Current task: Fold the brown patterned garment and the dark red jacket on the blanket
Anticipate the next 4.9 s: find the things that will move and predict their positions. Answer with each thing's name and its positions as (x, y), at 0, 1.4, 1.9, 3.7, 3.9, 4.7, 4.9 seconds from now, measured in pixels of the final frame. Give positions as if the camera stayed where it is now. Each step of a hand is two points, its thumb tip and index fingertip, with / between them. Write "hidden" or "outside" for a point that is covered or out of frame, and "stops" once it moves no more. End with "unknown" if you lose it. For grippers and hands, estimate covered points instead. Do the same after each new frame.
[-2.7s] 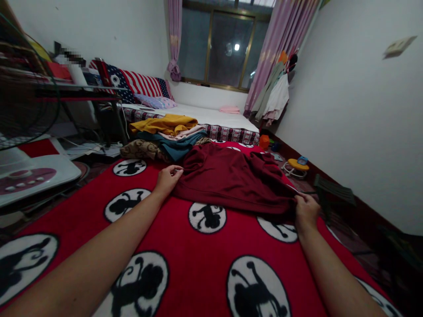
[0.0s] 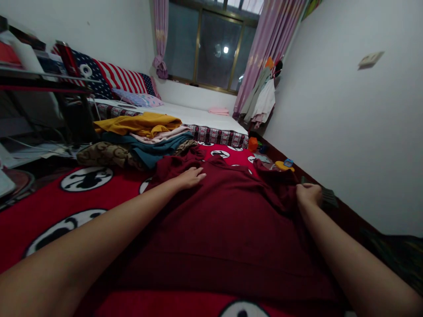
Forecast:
dark red jacket: (223, 220) (213, 213) (211, 208) (230, 212) (232, 215) (235, 206) (239, 208)
left hand: (205, 175)/(205, 170) (175, 187)/(179, 188) (170, 178)/(162, 182) (205, 200)/(204, 201) (203, 201)/(205, 201) (204, 198)/(208, 197) (207, 213)/(211, 210)
right hand: (298, 183)/(298, 181) (224, 195)/(225, 187) (226, 194)/(225, 188) (247, 151)/(243, 150) unknown

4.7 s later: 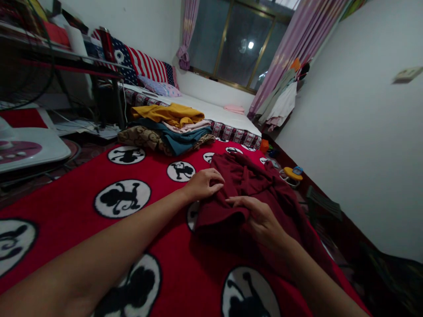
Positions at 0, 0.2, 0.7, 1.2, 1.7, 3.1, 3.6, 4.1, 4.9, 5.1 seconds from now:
dark red jacket: (250, 195) (252, 199) (244, 208) (245, 207) (242, 204) (249, 206) (258, 213) (259, 212) (247, 205) (246, 205)
left hand: (222, 186)/(225, 186) (223, 199)/(225, 197) (224, 201)/(228, 192) (225, 203)/(228, 192) (224, 203)/(230, 180) (229, 204)/(231, 189) (228, 203)/(232, 192) (228, 192)/(227, 177) (228, 187)/(223, 187) (222, 201)/(217, 199)
right hand: (242, 216)/(229, 210) (248, 222)/(233, 219) (245, 174)/(249, 174) (267, 172)/(265, 167) (242, 163)/(242, 164) (260, 160)/(261, 161) (333, 171)/(316, 171) (332, 162)/(320, 161) (258, 201)/(253, 193) (256, 204)/(250, 196)

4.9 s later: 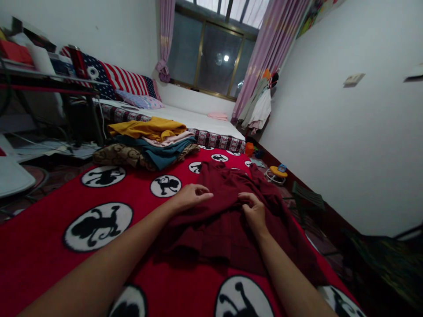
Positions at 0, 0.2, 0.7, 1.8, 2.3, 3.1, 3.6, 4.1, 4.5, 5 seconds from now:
dark red jacket: (235, 211) (234, 211) (233, 214) (239, 218) (240, 218) (234, 216) (236, 216) (236, 212) (235, 215) (234, 216)
left hand: (214, 196)/(210, 196) (209, 212)/(205, 209) (204, 182)/(197, 185) (208, 185)/(210, 178) (205, 191)/(204, 190) (210, 188)/(203, 191) (211, 206)/(218, 189) (213, 190)/(209, 185) (212, 206)/(212, 184) (202, 196)/(209, 191)
right hand: (245, 205)/(240, 198) (244, 208)/(237, 202) (240, 202)/(236, 199) (229, 207)/(224, 209) (222, 206)/(219, 207) (238, 208)/(231, 188) (227, 215)/(218, 203) (244, 172)/(246, 167) (237, 194)/(238, 195) (244, 208)/(250, 207)

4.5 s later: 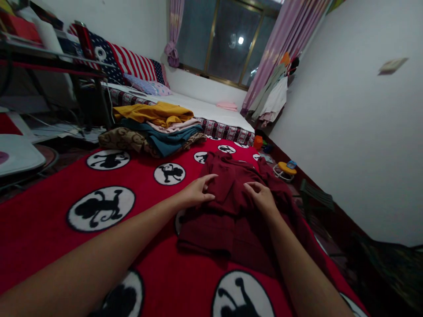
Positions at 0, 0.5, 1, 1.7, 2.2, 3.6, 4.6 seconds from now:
dark red jacket: (239, 210) (239, 211) (235, 211) (236, 211) (239, 209) (243, 200) (248, 201)
left hand: (216, 198)/(218, 176) (206, 187)/(214, 183) (210, 182)/(212, 179) (216, 163)/(215, 160) (221, 201)/(224, 193) (219, 213)/(223, 216) (220, 199)/(223, 175)
right hand: (244, 187)/(244, 189) (251, 203)/(256, 203) (236, 191)/(237, 194) (245, 189)/(243, 196) (243, 190)/(245, 191) (239, 218)/(235, 219) (234, 198)/(224, 195)

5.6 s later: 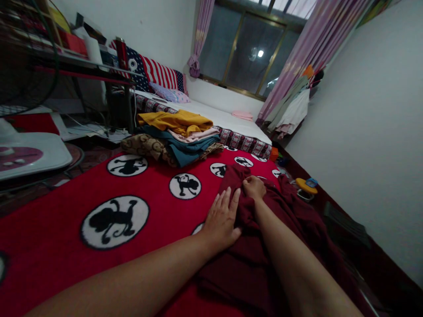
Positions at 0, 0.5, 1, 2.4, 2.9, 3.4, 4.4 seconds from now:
dark red jacket: (254, 229) (254, 234) (263, 236) (268, 243) (264, 237) (271, 241) (269, 241)
left hand: (238, 228)/(239, 191) (239, 229)/(237, 194) (238, 221)/(235, 186) (251, 243)/(255, 222) unknown
right hand: (246, 180)/(244, 180) (230, 177)/(228, 174) (247, 206)/(248, 209) (269, 216)/(261, 210) (291, 201)/(299, 194) (304, 162)/(300, 157) (298, 235)/(293, 235)

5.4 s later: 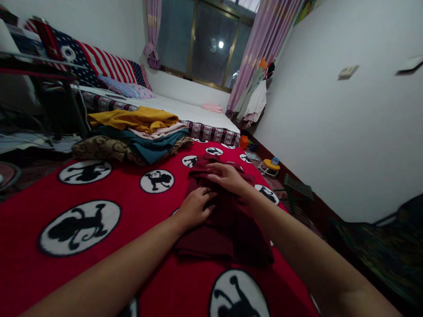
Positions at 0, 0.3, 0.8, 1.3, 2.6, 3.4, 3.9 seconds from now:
left hand: (213, 206)/(219, 195) (213, 203)/(219, 191) (201, 181)/(207, 164) (203, 179)/(203, 180) (181, 182)/(184, 177) (222, 175)/(221, 168) (223, 177)/(222, 170)
right hand: (207, 177)/(203, 169) (242, 234)/(243, 220) (286, 225)/(282, 225) (286, 247)/(269, 239) (230, 208)/(230, 204) (237, 202)/(233, 201) (249, 176)/(249, 170)

